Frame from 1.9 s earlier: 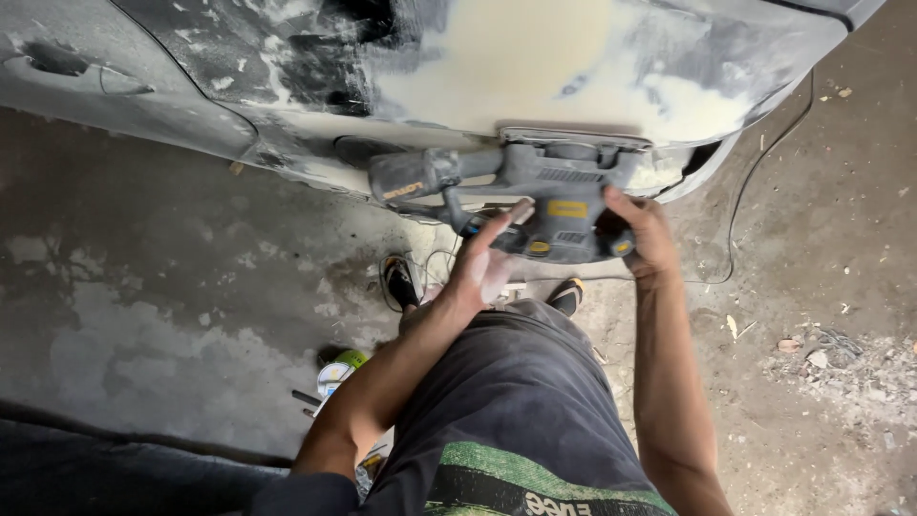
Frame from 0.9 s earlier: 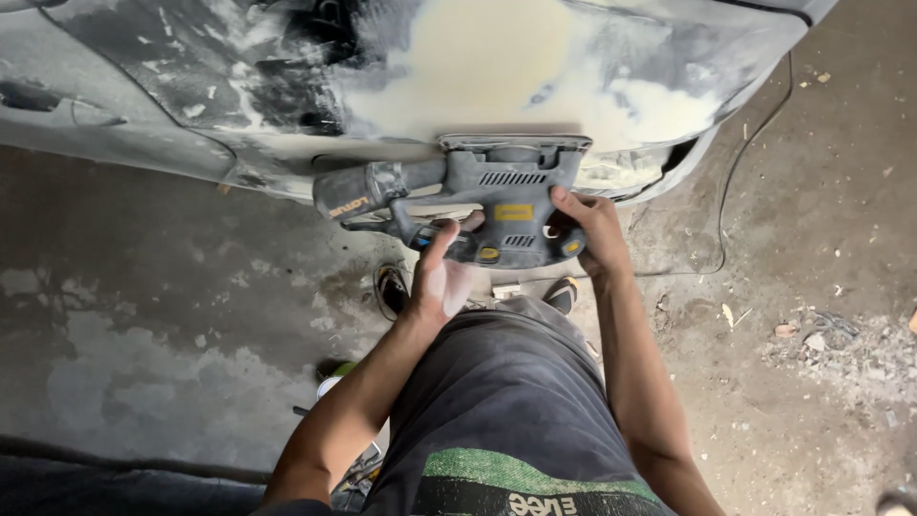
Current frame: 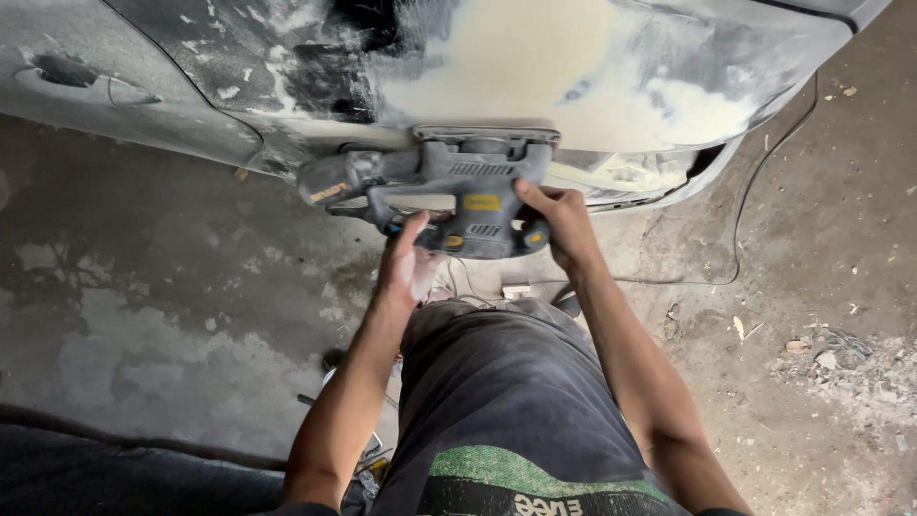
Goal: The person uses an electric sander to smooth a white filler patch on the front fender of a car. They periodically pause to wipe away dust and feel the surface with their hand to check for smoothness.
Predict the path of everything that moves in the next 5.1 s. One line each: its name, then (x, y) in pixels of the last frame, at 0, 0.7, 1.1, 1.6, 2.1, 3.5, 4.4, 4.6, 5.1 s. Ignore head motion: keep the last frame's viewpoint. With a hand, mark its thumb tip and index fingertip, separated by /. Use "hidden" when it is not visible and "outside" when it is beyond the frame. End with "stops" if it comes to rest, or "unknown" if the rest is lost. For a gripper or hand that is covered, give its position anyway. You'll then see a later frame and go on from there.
gray electric sander: (457, 189) (455, 194) (536, 198) (559, 197) (437, 196) (360, 197) (507, 202) (552, 204) (496, 200)
left hand: (423, 216)/(431, 209) (423, 227)/(433, 230) (501, 233)/(504, 225) (525, 230)/(528, 221) (407, 223)/(416, 212) (335, 223)/(336, 207) (476, 234)/(481, 222) (522, 236)/(526, 226) (463, 227)/(464, 218)
right hand: (522, 184)/(516, 207) (523, 183)/(513, 200) (609, 189)/(597, 208) (634, 189)/(625, 208) (503, 188)/(497, 205) (413, 201)/(416, 196) (571, 203)/(561, 207) (616, 206)/(612, 213) (559, 201)/(549, 204)

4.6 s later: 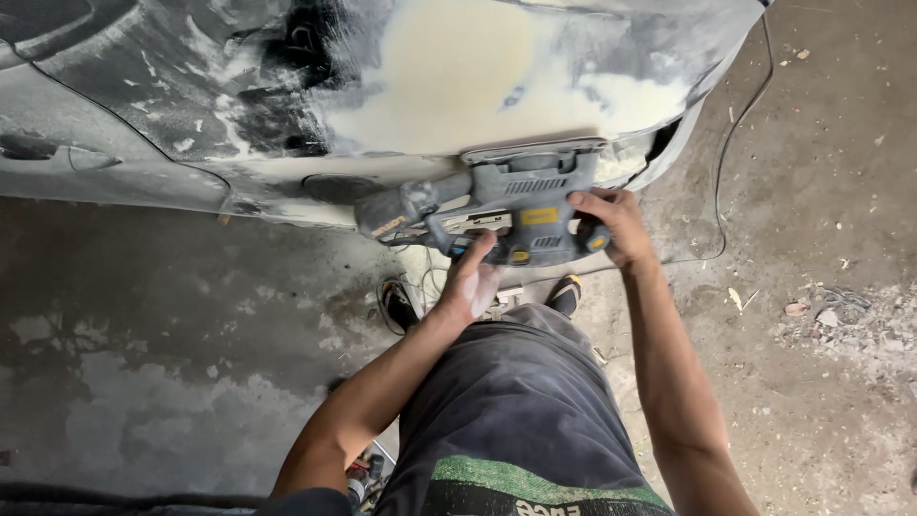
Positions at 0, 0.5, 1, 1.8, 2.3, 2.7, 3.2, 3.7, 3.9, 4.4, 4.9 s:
gray electric sander: (513, 205) (457, 207) (356, 219) (506, 208) (472, 202) (377, 211) (353, 213) (481, 201) (533, 197) (505, 199) (399, 201)
left hand: (488, 240)/(492, 229) (429, 238)/(430, 229) (335, 249)/(337, 238) (478, 240)/(487, 231) (445, 238)/(452, 232) (353, 242)/(359, 233) (333, 242)/(339, 232) (452, 236)/(458, 229) (503, 235)/(508, 230) (467, 228)/(481, 225) (358, 228)/(385, 226)
right hand: (574, 199)/(573, 206) (516, 202)/(510, 205) (413, 211)/(412, 215) (568, 198)/(563, 206) (533, 193)/(531, 202) (436, 198)/(435, 208) (408, 202)/(413, 214) (545, 189)/(540, 203) (600, 187)/(597, 200) (569, 187)/(568, 198) (458, 188)/(460, 209)

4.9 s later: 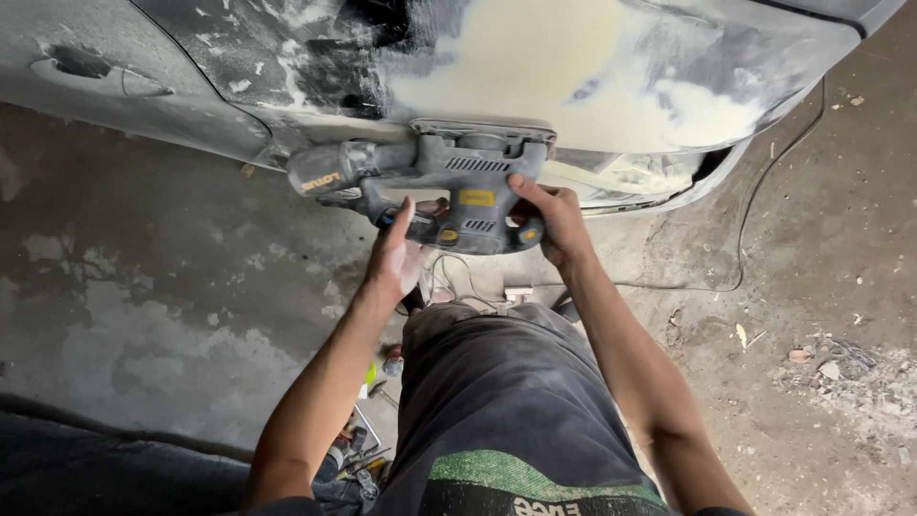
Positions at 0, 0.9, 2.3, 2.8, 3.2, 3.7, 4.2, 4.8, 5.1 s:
gray electric sander: (453, 183) (614, 208) (481, 187) (612, 205) (575, 196) (442, 182) (459, 186) (624, 211) (564, 203)
left hand: (407, 204)/(432, 206) (566, 232)/(573, 235) (432, 207)/(432, 220) (553, 232)/(561, 247) (525, 229)/(528, 238) (391, 204)/(404, 217) (413, 211)/(415, 220) (576, 243)/(575, 248) (519, 235)/(524, 238)
right hand: (518, 179)/(512, 201) (684, 206)/(676, 214) (544, 208)/(538, 210) (677, 226)/(675, 228) (643, 215)/(640, 219) (509, 199)/(501, 199) (527, 202)/(517, 205) (692, 225)/(693, 230) (636, 216)/(628, 221)

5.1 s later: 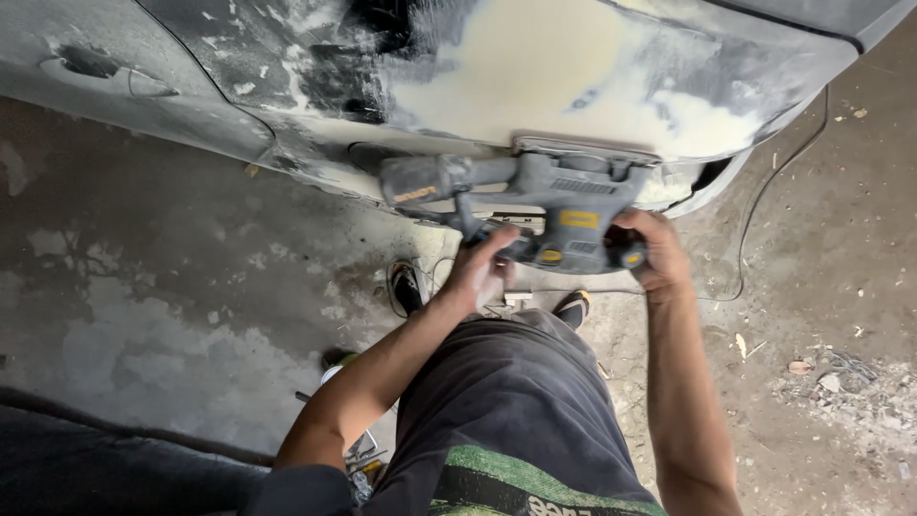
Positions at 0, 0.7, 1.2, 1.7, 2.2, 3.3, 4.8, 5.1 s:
gray electric sander: (555, 204) (387, 178) (482, 195) (607, 211) (518, 199) (548, 211) (478, 184) (579, 191)
left hand: (509, 234)/(515, 238) (343, 204)/(358, 207) (439, 223)/(450, 229) (565, 248)/(571, 249) (474, 227)/(485, 228) (505, 244)/(517, 242) (426, 211)/(440, 214) (531, 223)/(541, 223)
right hand: (625, 217)/(617, 222) (455, 197)/(446, 196) (550, 212)/(537, 213) (678, 222)/(673, 226) (588, 210)/(581, 212) (621, 218)/(612, 224) (550, 197)/(528, 202) (669, 195)/(630, 202)

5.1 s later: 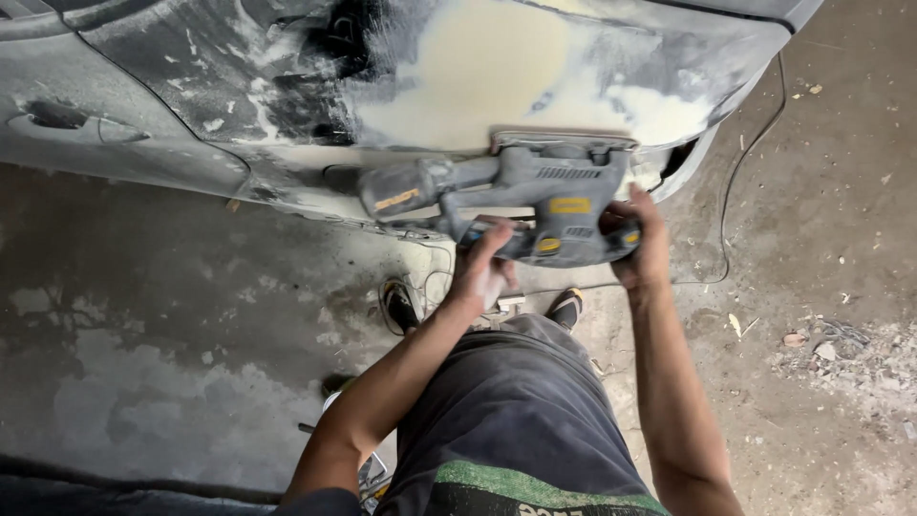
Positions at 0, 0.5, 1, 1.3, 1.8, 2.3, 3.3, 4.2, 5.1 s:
gray electric sander: (545, 193) (537, 215) (522, 224) (521, 231) (530, 242) (555, 243) (525, 247) (538, 250) (510, 253)
left hand: (500, 230)/(512, 228) (481, 237)/(496, 261) (525, 306)/(523, 251) (508, 239)/(505, 225) (505, 157)/(530, 78) (599, 157)/(660, 68) (473, 162)/(528, 96) (574, 166)/(636, 94) (476, 164)/(525, 88)
right hand: (631, 188)/(597, 198) (603, 225)/(620, 239) (583, 240)/(598, 245) (575, 244)/(595, 248) (582, 258)/(603, 261) (601, 263)/(621, 268) (570, 265)/(590, 270) (580, 268)/(604, 276) (552, 266)/(577, 269)

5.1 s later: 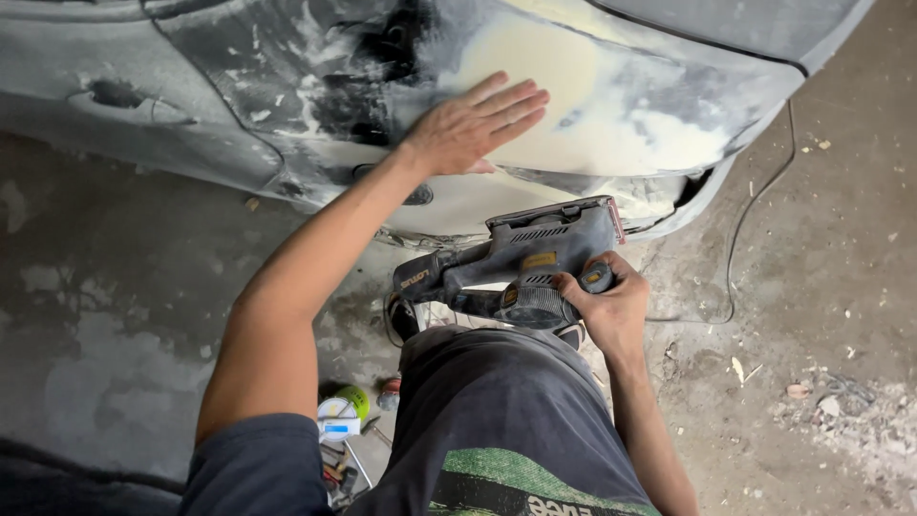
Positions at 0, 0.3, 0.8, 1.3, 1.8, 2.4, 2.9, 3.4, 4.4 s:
gray electric sander: (519, 261) (504, 265) (499, 265) (485, 262) (476, 264) (506, 269) (530, 268) (535, 269) (519, 275)
left hand: (491, 176)/(544, 107) (443, 170)/(460, 97) (452, 171)/(446, 95) (396, 166)/(382, 89) (347, 159)/(291, 86) (329, 128)/(305, 153) (364, 133)/(332, 155) (426, 138)/(383, 155) (299, 140)/(281, 153)
right hand: (559, 276)/(582, 282) (548, 277)/(569, 282) (542, 278)/(564, 282) (527, 276)/(548, 281) (518, 277)/(540, 281) (543, 281)/(567, 282) (566, 278)/(590, 273) (569, 283)/(590, 277) (555, 285)/(575, 277)

